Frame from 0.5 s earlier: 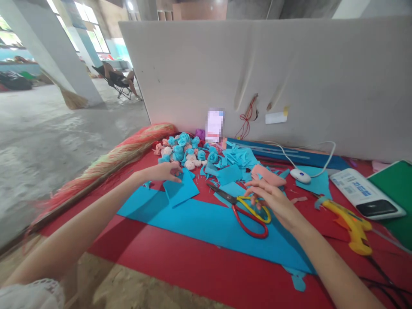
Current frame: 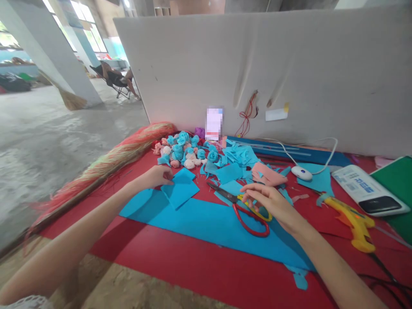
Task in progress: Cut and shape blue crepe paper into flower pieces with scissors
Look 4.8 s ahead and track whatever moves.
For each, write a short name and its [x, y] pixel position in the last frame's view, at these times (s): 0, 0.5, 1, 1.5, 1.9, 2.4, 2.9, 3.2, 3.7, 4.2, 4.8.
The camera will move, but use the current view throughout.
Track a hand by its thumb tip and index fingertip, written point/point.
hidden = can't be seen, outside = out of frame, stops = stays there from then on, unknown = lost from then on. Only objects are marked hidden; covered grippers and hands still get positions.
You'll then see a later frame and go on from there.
folded blue crepe paper square: [181, 191] [183, 189] [185, 192] [182, 184] [199, 179] [175, 178] [179, 178] [179, 178] [179, 178] [187, 183] [198, 190]
folded blue crepe paper square: [181, 179] [181, 179] [181, 179] [181, 179] [181, 179] [181, 179] [202, 203] [214, 231] [226, 219] [216, 214] [215, 217]
left hand: [174, 183]/[171, 181] [178, 181]/[177, 180] [179, 183]/[180, 182] [175, 173]/[177, 173] [176, 167]/[178, 164] [176, 176]/[174, 175] unknown
right hand: [246, 190]/[242, 193] [193, 177]/[194, 175] [184, 178]/[185, 176] [185, 179]/[186, 177] [205, 173]/[205, 171] [189, 172]/[190, 172] [208, 189]/[210, 196] [227, 205]/[234, 226] [235, 213]/[236, 211] [229, 208]/[231, 206] [229, 211]/[231, 208]

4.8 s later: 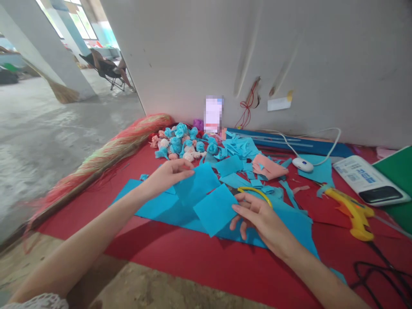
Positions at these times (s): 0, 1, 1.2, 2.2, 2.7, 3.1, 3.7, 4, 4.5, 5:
folded blue crepe paper square: [197, 183] [160, 136] [182, 149] [253, 223] [261, 230] [256, 230] [240, 218] [236, 206] [239, 223] [245, 242]
folded blue crepe paper square: [216, 210] [176, 181] [172, 183] stops
left hand: [195, 171]/[192, 173] [148, 136]/[156, 131] [171, 146]/[177, 143] [228, 198]/[233, 211] [231, 206]/[234, 218] [227, 203]/[229, 222] [234, 193]/[230, 201] [231, 182]/[221, 201] [238, 200]/[230, 216] [241, 215]/[229, 229]
right hand: [230, 204]/[232, 200] [189, 175]/[188, 176] [198, 157]/[194, 166] [271, 217]/[261, 228] [270, 214]/[277, 234] [273, 213]/[282, 241] [253, 213]/[246, 243] [252, 207]/[244, 232] [235, 211]/[234, 212] [233, 229]/[227, 251]

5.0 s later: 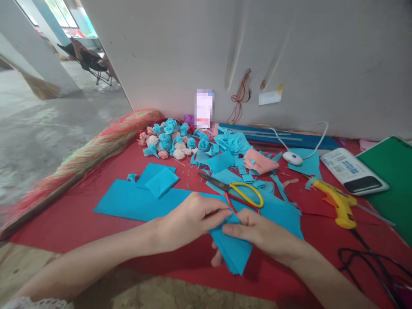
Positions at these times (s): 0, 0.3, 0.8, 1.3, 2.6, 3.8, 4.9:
scissors with red and yellow handles: [230, 191] [230, 191] [230, 191] [230, 191] [230, 191] [245, 185] [255, 202]
folded blue crepe paper square: [232, 243] [225, 223] [227, 208] [228, 210] [231, 192] [222, 186] [224, 204]
left hand: [230, 213]/[218, 228] [223, 195]/[213, 210] [218, 185]/[218, 184] [227, 212]/[234, 200] [227, 199]/[213, 181] [215, 194]/[220, 163] [227, 209]/[230, 183]
right hand: [221, 229]/[215, 251] [223, 231]/[222, 255] [230, 218]/[238, 250] [233, 222]/[246, 247] [219, 207]/[220, 230] [240, 202]/[236, 181] [228, 217]/[233, 211]

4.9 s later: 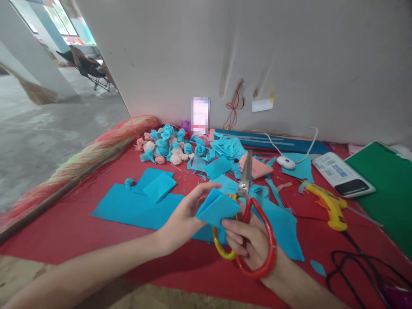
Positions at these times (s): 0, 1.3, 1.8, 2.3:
scissors with red and yellow handles: [245, 206] [272, 209] [277, 206] [273, 201]
left hand: [221, 213]/[224, 188] [223, 228]/[225, 191] [215, 213]/[221, 211] [217, 208]/[216, 188]
right hand: [222, 221]/[227, 215] [227, 216]/[234, 223] [230, 213]/[247, 199] [231, 212]/[246, 198]

